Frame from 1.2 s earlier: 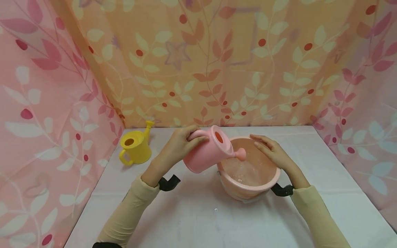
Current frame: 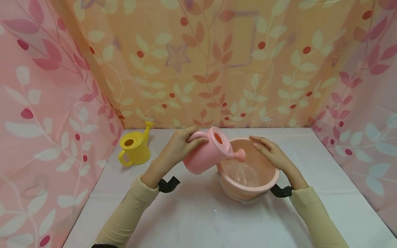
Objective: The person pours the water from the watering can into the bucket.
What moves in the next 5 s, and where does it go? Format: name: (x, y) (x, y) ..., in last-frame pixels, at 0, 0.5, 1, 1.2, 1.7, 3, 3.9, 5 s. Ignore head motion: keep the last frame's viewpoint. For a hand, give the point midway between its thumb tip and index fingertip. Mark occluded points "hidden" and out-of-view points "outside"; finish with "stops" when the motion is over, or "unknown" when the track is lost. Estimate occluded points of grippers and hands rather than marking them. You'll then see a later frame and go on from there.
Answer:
left hand: (203, 142) (205, 140) (203, 141) (205, 141) (205, 141) (208, 140) (212, 136) (213, 138)

